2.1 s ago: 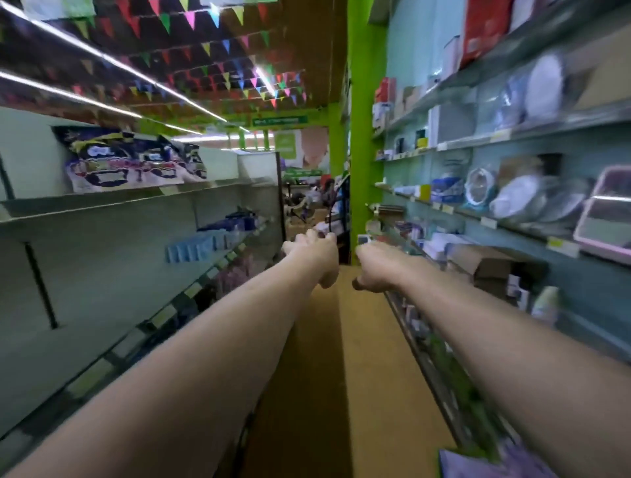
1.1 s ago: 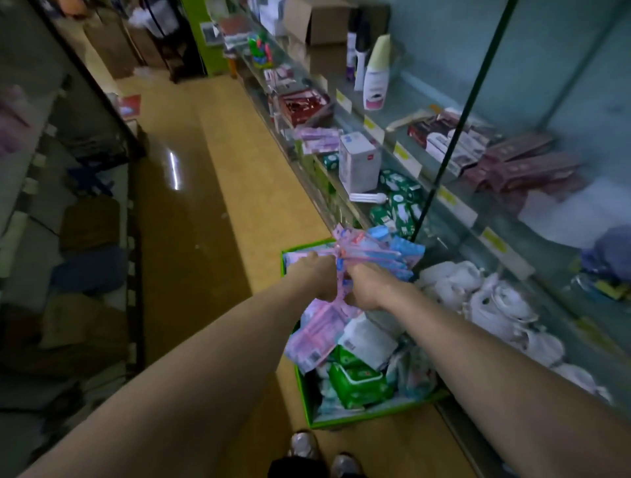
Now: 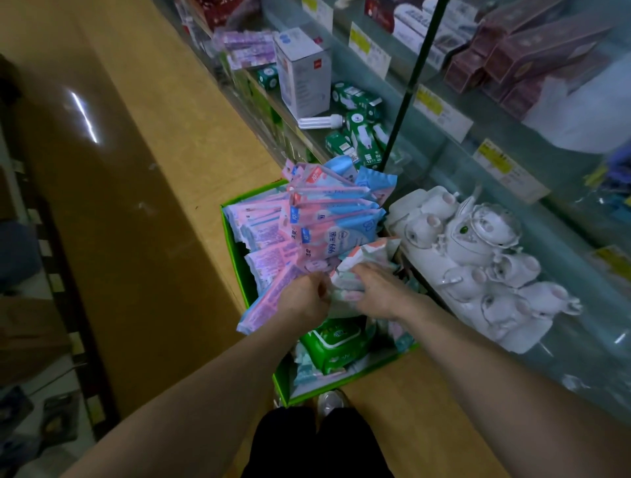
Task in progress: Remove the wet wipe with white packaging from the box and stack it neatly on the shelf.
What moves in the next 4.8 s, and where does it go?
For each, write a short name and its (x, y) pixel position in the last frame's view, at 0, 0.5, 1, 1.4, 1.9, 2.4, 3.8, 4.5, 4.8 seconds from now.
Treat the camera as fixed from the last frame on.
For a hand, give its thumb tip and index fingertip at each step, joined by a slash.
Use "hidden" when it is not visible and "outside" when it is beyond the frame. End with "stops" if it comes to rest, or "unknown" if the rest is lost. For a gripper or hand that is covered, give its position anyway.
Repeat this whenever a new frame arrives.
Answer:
pair of white wet wipe packs with teal leaf print: (346, 292) (340, 295) (339, 296) (343, 306) (326, 288) (296, 265) hidden hidden hidden
left hand: (323, 297)/(325, 294) (320, 274)/(315, 299) (336, 276)/(338, 289) (333, 274)/(325, 278) (307, 278)/(308, 287) (282, 243)/(266, 244) unknown
right hand: (349, 298)/(350, 272) (354, 299)/(350, 283) (366, 263)/(355, 271) (348, 296)/(340, 296) (332, 267)/(342, 262) (296, 241)/(306, 245) unknown

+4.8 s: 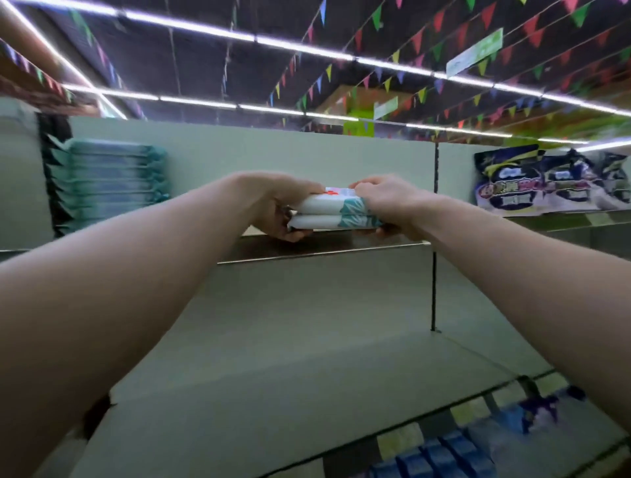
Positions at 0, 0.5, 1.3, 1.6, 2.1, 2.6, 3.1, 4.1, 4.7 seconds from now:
pair of white wet wipe packs with teal leaf print: (333, 210) (274, 190) (214, 198) (204, 207) (206, 208) (203, 207) stops
left hand: (325, 196)/(319, 216) (260, 183)/(247, 186) (190, 207)/(196, 201) (175, 206)/(189, 208) (175, 229)/(183, 211) (186, 212)/(184, 211) (174, 196)/(185, 208) (178, 196)/(189, 204) (176, 191)/(184, 196)
right hand: (362, 188)/(344, 198) (290, 177)/(288, 191) (227, 190)/(225, 198) (219, 196)/(217, 208) (223, 235)/(219, 215) (214, 211)/(215, 199) (211, 203)/(214, 202) (209, 202)/(204, 198) (216, 201)/(204, 202)

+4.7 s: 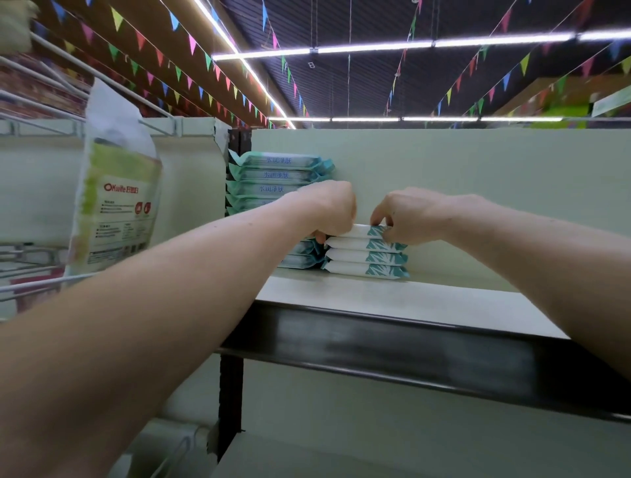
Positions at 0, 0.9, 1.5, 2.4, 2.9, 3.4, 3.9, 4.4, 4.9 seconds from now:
left hand: (338, 214)/(345, 220) (533, 243)/(534, 216) unknown
right hand: (387, 231)/(369, 230) (609, 261)/(594, 254) unknown

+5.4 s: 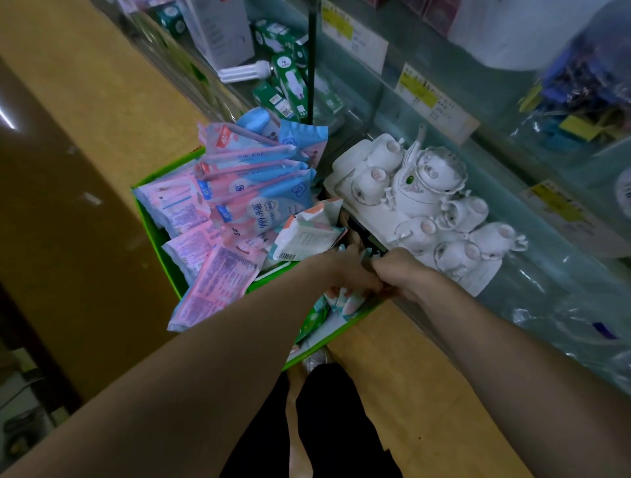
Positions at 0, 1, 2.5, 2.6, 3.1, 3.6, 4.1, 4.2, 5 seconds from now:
pair of white wet wipe packs with red cross: (361, 276) (306, 174) hidden hidden hidden hidden hidden hidden hidden
left hand: (387, 290)/(359, 256) (289, 148)/(292, 156) unknown
right hand: (366, 260)/(368, 269) (319, 149)/(318, 156) unknown

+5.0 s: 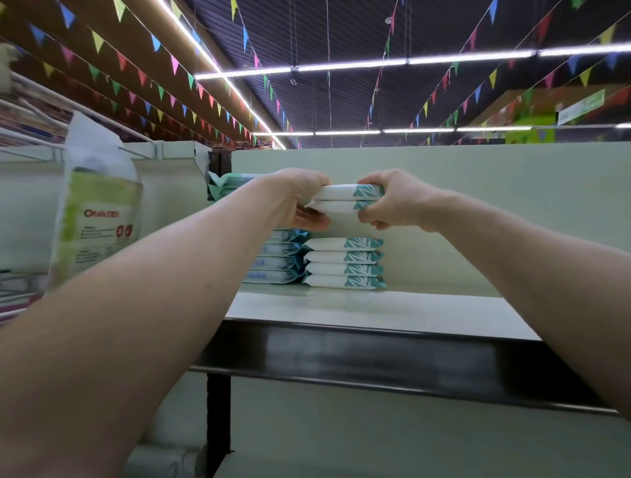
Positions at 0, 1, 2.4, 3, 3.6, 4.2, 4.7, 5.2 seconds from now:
pair of white wet wipe packs with red cross: (345, 199) (338, 226) (341, 228) (342, 227) (341, 231) (341, 236) hidden hidden
left hand: (329, 186)/(324, 201) (315, 216)/(320, 220) (308, 220)/(319, 229) (309, 229)/(316, 230) (383, 237)/(380, 246) outside unknown
right hand: (359, 219)/(353, 190) (349, 217)/(343, 216) (376, 219)/(371, 218) (370, 232)/(367, 224) (441, 243)/(430, 238) outside unknown

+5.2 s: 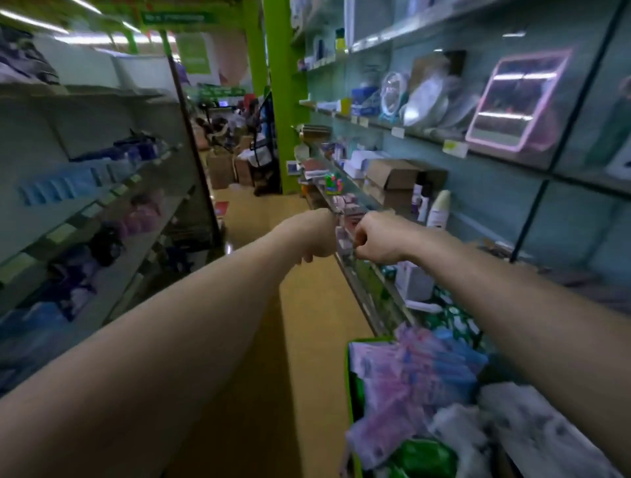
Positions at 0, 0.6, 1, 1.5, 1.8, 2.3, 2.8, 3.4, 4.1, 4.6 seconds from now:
pair of white and teal wet wipe packs: (473, 458) (473, 458) (473, 458) (471, 464) (488, 474) (481, 468) (470, 462) (472, 470) (474, 453) (466, 457)
left hand: (330, 239)/(328, 238) (446, 369)/(439, 370) (457, 430)/(453, 428) (466, 469)/(465, 455) outside/(478, 467) (491, 457)/outside (468, 450)/(481, 466) (458, 451)/(463, 464) (456, 456)/(460, 444) (449, 440)/(463, 446)
right hand: (357, 252)/(366, 257) (470, 378)/(467, 385) (488, 453)/(483, 448) (465, 460)/(484, 457) outside (480, 466)/(472, 461) (475, 473)/(478, 452) outside/(487, 472) (492, 465)/(485, 462) (471, 474)/(467, 472)

